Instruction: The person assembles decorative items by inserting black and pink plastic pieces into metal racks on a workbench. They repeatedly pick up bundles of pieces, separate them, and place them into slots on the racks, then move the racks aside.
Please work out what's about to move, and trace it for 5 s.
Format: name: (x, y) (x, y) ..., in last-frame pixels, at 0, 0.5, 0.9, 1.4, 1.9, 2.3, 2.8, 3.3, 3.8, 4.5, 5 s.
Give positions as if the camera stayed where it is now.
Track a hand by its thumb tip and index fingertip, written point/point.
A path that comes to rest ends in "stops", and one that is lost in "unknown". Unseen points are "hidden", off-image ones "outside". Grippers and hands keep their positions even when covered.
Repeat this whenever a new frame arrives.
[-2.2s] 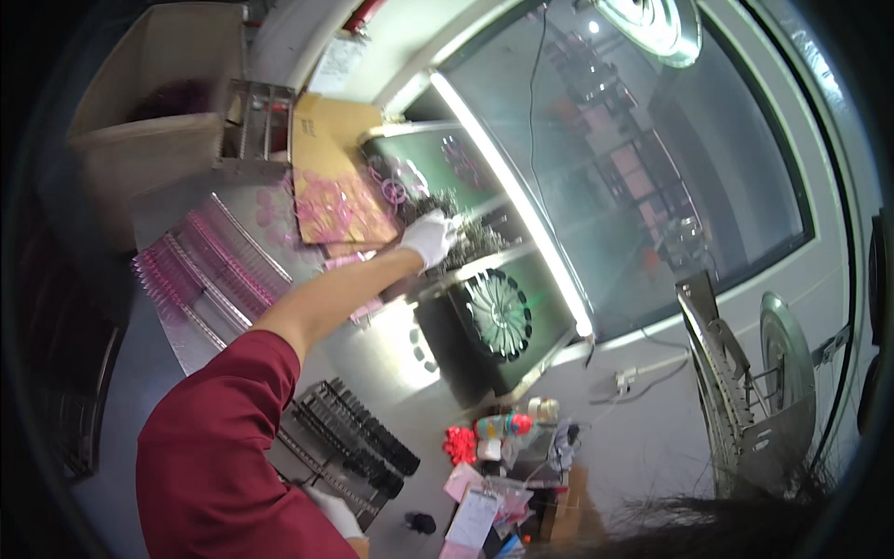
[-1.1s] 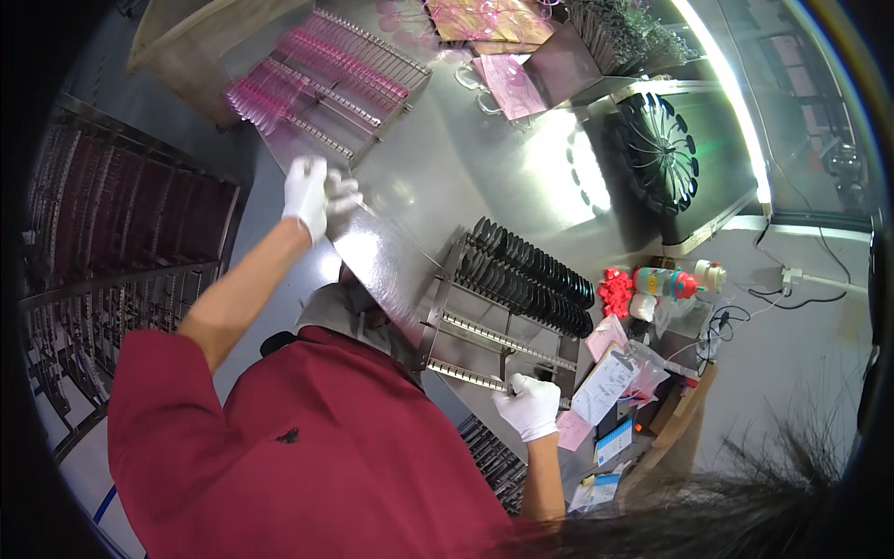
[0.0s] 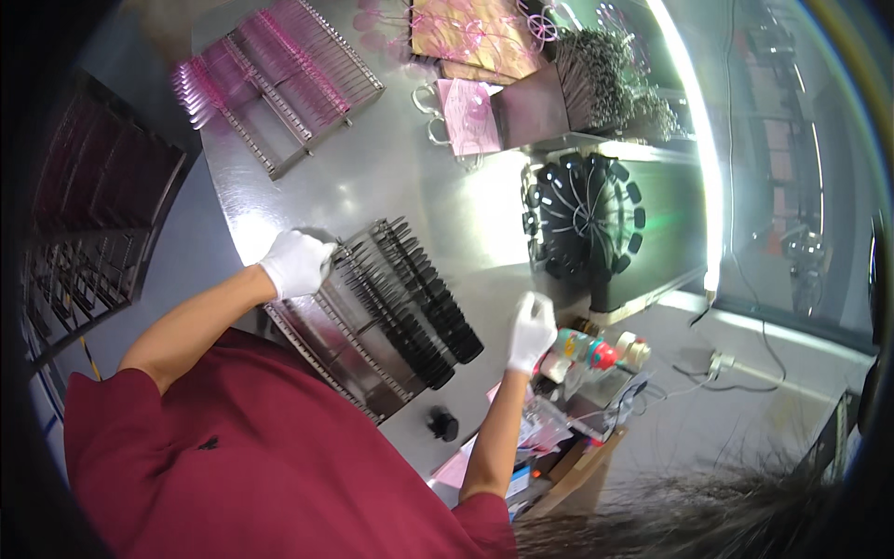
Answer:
metal rack of black lenses: (374, 319) (389, 314) (405, 317) stops
wheel-shaped sprue of black lenses: (583, 217) (482, 298) (416, 264) hidden hidden hidden (430, 298) stops
pink plastic lens sprue bunch: (541, 28) (541, 28) (541, 28) (541, 28) (541, 28) (538, 34) outside outside outside hidden hidden
stack of pink lenses: hidden hidden hidden hidden hidden hidden hidden hidden hidden (108, 185) (144, 100)
left hand: (323, 263)/(329, 250) (362, 249)/(366, 243) (337, 258)/(361, 241) (187, 40)/(201, 41) (239, 26)/(256, 25) (228, 25)/(245, 21) outside outside unknown
right hand: (529, 294)/(529, 298) (500, 331)/(512, 318) (477, 268)/(487, 264) (500, 79)/(511, 85) (512, 55)/(522, 41) (534, 56)/(543, 55) (278, 39)/(290, 7) (232, 37)/outside (225, 85)/(226, 81) (106, 168)/(111, 144) (147, 96)/(156, 58)

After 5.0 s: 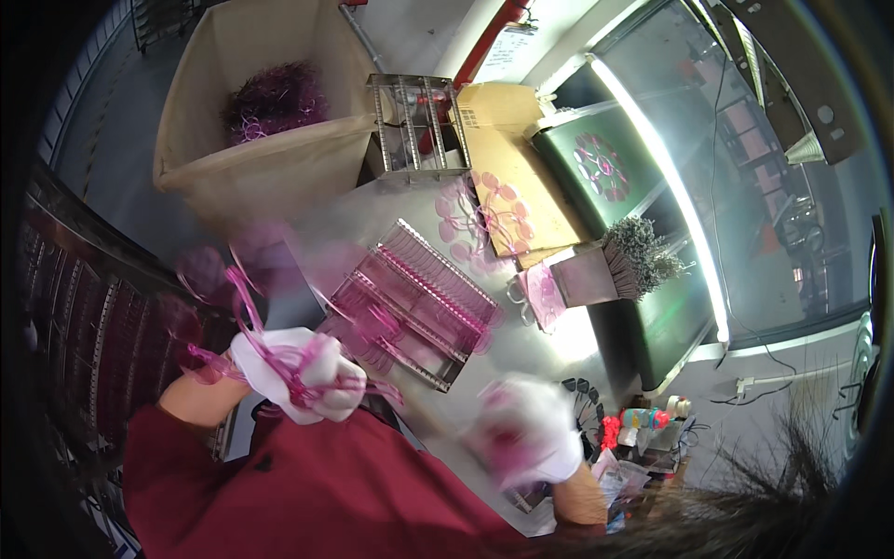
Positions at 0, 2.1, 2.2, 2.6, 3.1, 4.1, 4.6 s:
pink plastic lens sprue bunch: (291, 375) (285, 84) hidden hidden hidden hidden hidden
stack of pink lenses: (508, 444) (416, 388) (407, 421) (436, 383) (432, 390) (384, 361) (399, 374)
left hand: (327, 403)/(314, 402) (379, 261)/(384, 163) (410, 440)/(458, 344) (442, 419)/(461, 388) (441, 439)/(462, 387) (315, 299)/(316, 296) (314, 298)/(311, 269)
right hand: (467, 429)/(473, 412) (399, 395)/(411, 361) (405, 407)/(414, 373) (447, 411)/(467, 361) (402, 444)/(418, 406) (375, 379)/(386, 356) (418, 418)/(439, 386)

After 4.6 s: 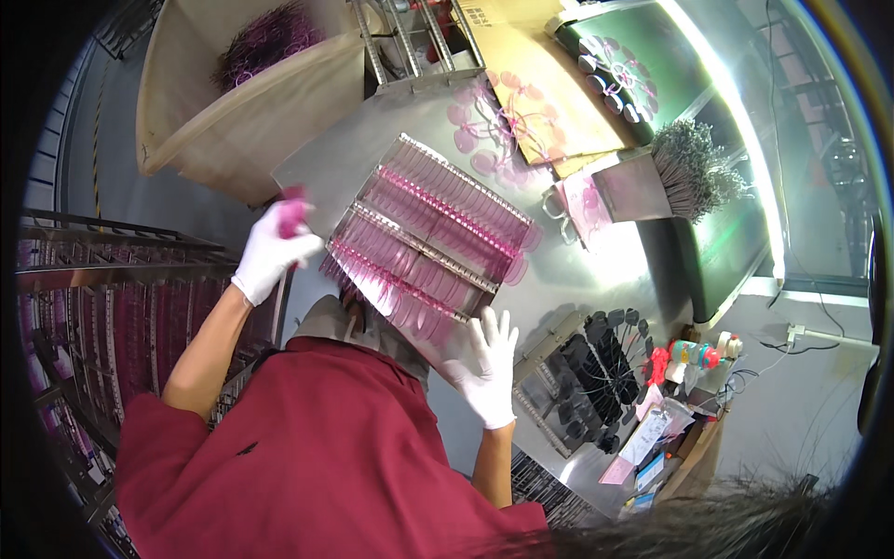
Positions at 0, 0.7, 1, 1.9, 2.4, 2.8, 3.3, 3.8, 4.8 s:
stack of pink lenses: (419, 313) (436, 322) (435, 328) hidden hidden hidden hidden hidden hidden
metal rack of pink lenses: (430, 235) (430, 235) (430, 235) (430, 235) (452, 257) (449, 227) (468, 212) stops
thin metal rod: hidden hidden hidden hidden hidden (295, 182) (309, 171) (317, 205) (396, 239)
left hand: (313, 241)/(308, 209) (401, 328)/(436, 283) (408, 337)/(446, 297) (665, 199)/(664, 193) (739, 126)/(745, 109) (230, 86)/(237, 90) (243, 93)/(251, 99) (236, 148)/(237, 152) (333, 199)/(334, 218)
right hand: (444, 363)/(466, 325) (448, 343)/(460, 312) (447, 352)/(453, 313) (489, 369)/(509, 339) (458, 326)/(479, 302) (524, 312)/(517, 312) (556, 289)/(548, 305) (558, 294)/(552, 313) (565, 288)/(560, 304)

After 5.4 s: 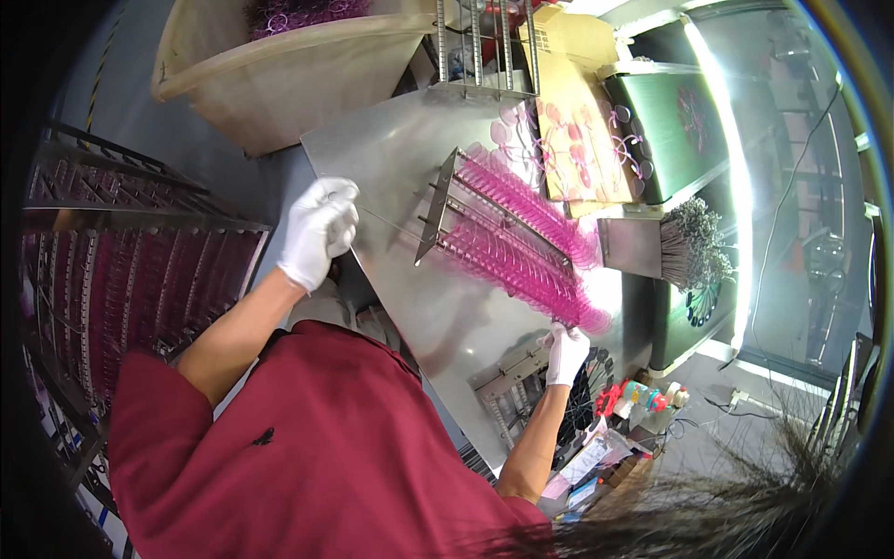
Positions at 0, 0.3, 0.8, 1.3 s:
thin metal rod: (408, 232) (398, 229) (408, 226) (443, 242)
left hand: (346, 189)/(353, 195) (332, 176)/(328, 187) (341, 180)/(346, 186) (390, 207)/(392, 207)

